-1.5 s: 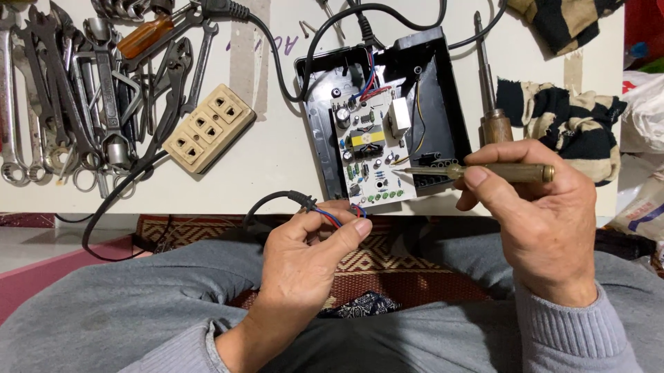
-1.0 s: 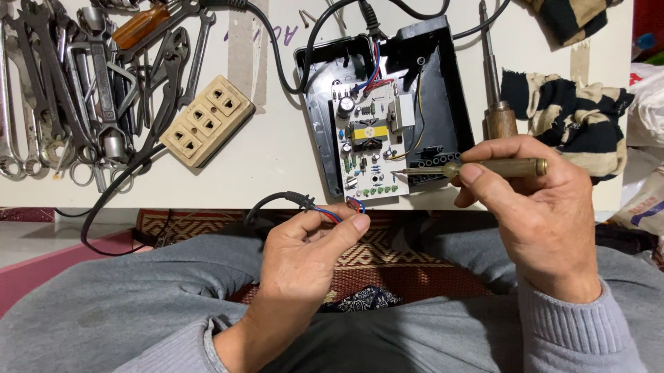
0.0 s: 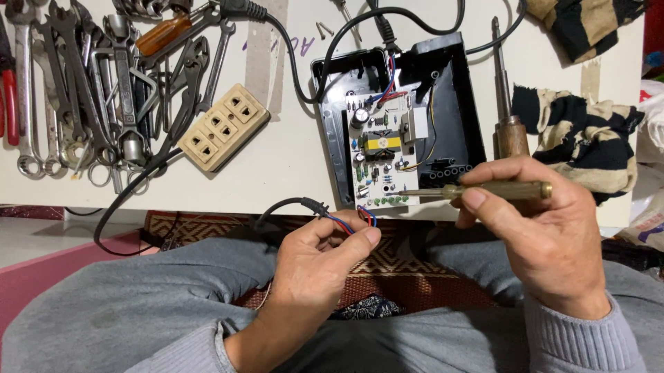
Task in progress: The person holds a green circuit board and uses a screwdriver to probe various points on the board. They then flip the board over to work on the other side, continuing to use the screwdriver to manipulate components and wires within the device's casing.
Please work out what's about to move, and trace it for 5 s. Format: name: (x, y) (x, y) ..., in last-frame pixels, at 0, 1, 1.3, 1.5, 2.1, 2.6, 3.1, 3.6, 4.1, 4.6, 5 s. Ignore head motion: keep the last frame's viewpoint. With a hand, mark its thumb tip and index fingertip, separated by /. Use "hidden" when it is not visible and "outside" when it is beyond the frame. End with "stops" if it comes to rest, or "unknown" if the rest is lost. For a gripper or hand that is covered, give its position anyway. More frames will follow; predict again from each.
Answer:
translucent yellowish tester screwdriver: (479, 192) (458, 203) (457, 206) (453, 209) (454, 212) (448, 210) (446, 214) (446, 214) (445, 217) (446, 217) (455, 219)
left hand: (374, 232)/(371, 236) (370, 232)/(366, 230) (366, 229)/(364, 229) (368, 228)/(364, 229) (370, 229)/(359, 217) (370, 230)/(362, 232) (369, 231)/(362, 233) (369, 233)/(361, 233) (369, 236)/(359, 237) (368, 235)/(358, 240) (364, 225)/(358, 219)
right hand: (468, 193)/(463, 184) (444, 212)/(442, 198) (443, 215)/(441, 201) (440, 216)/(437, 202) (441, 220)/(438, 205) (438, 221)/(436, 200) (433, 224)/(432, 204) (433, 223)/(431, 203) (431, 224)/(429, 203) (433, 228)/(431, 206) (442, 224)/(443, 205)

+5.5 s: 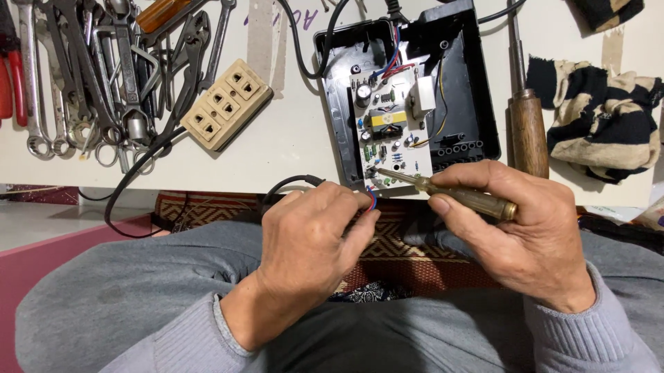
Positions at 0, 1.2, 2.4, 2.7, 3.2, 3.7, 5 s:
translucent yellowish tester screwdriver: (451, 194) (452, 209) (446, 210) (439, 210) (436, 215) (444, 201) (472, 212)
left hand: (375, 207)/(366, 203) (378, 212)/(357, 221) (378, 218)/(361, 226) stops
right hand: (438, 200)/(437, 181) (440, 218)/(439, 202) (427, 224)/(438, 198) (422, 231)/(426, 200) (422, 229)/(428, 202) (431, 203)/(442, 187) (452, 206)/(465, 194)

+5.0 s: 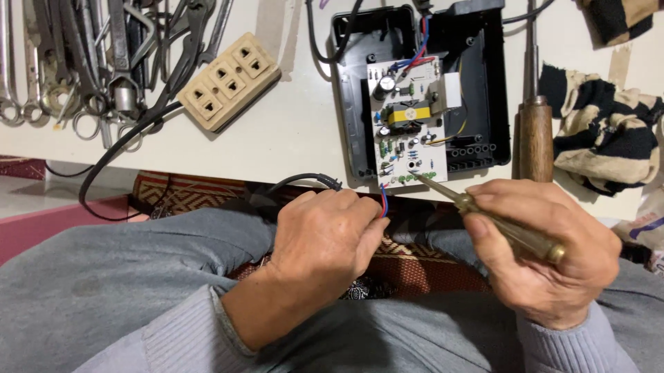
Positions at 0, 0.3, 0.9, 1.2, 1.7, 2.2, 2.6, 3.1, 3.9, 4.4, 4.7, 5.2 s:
circuit board with attached wires: (409, 121) (408, 122) (416, 121) (417, 120) (411, 118) (413, 118) (440, 117) (493, 39) outside outside stops
translucent yellowish tester screwdriver: (492, 218) (474, 231) (473, 230) (467, 220) (460, 214) (473, 228) (506, 244) (549, 228) (475, 80) (456, 51) (446, 42) (439, 50)
left hand: (387, 220)/(368, 223) (391, 219)/(368, 223) (389, 209)/(382, 206) (396, 215)/(388, 203) (388, 207)/(387, 206) (383, 195)/(382, 198) (393, 175)/(394, 179) (422, 19)/(427, 30) outside outside outside outside
right hand: (471, 210)/(486, 198) (453, 228)/(464, 219) (446, 230)/(457, 219) (440, 223)/(451, 211) (442, 221)/(452, 204) (456, 227)/(464, 218) (485, 244)/(496, 231) (504, 237)/(545, 213) (463, 101)/(465, 72) (445, 78)/(444, 45) (446, 66)/(433, 41) (433, 70)/(424, 42)

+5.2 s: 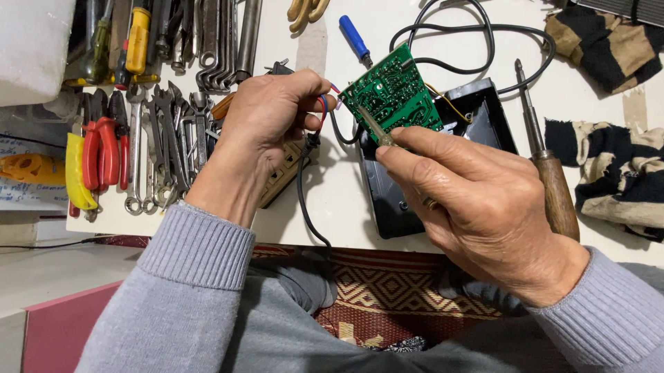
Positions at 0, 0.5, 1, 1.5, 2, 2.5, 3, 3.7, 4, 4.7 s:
circuit board with attached wires: (391, 98) (392, 101) (393, 101) (392, 100) (393, 100) (391, 99) (403, 107) (407, 182) (407, 193) (407, 193)
translucent yellowish tester screwdriver: (395, 153) (399, 160) (397, 158) (395, 158) (393, 159) (392, 159) (488, 109) (503, 201) (480, 228) (460, 261)
left hand: (325, 88)/(332, 93) (325, 91)/(335, 95) (327, 91)/(335, 96) (326, 89)/(336, 95) (327, 90)/(336, 95) (326, 88)/(335, 96) (344, 91)/(347, 94) (368, 210)/(364, 221) (372, 235)/(376, 232) (376, 260)/(376, 252)
right hand: (396, 165)/(383, 151) (397, 175)/(388, 157) (398, 173)/(386, 156) (397, 173)/(385, 158) (398, 174)/(381, 159) (396, 176)/(383, 161) (467, 127)/(488, 86) (482, 207)/(480, 186) (465, 241)/(466, 213) (445, 267)/(449, 252)

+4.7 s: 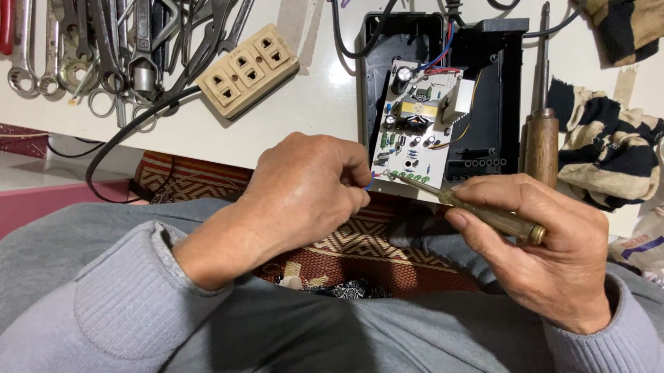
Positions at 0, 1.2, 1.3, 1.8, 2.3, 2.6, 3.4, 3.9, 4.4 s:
translucent yellowish tester screwdriver: (472, 207) (454, 218) (452, 220) (448, 223) (454, 223) (457, 206) stops
left hand: (366, 199)/(366, 190) (381, 203)/(374, 208) (383, 201)/(374, 207) (376, 199)/(376, 205) stops
right hand: (454, 212)/(461, 196) (454, 230)/(452, 219) (454, 233)/(448, 220) (447, 233)/(447, 221) (449, 230)/(450, 216) (450, 211)/(453, 193) (451, 215)/(450, 199) stops

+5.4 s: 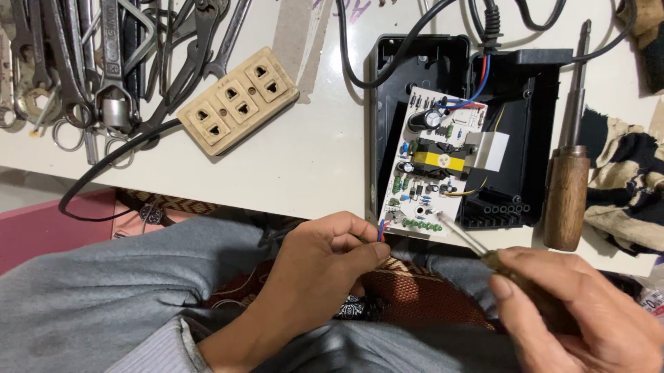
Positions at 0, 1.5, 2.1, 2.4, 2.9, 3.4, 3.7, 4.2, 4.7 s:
translucent yellowish tester screwdriver: (508, 274) (461, 302) (471, 299) (471, 300) (488, 300) (474, 303) (469, 302) (477, 300) (478, 297)
right hand: (497, 271)/(502, 254) (446, 308)/(451, 299) (448, 304)/(457, 289) (447, 303)/(454, 290) (467, 300)/(479, 286) (452, 305)/(468, 294) (448, 308)/(461, 297) (458, 302)/(473, 289) (458, 302)/(474, 285)

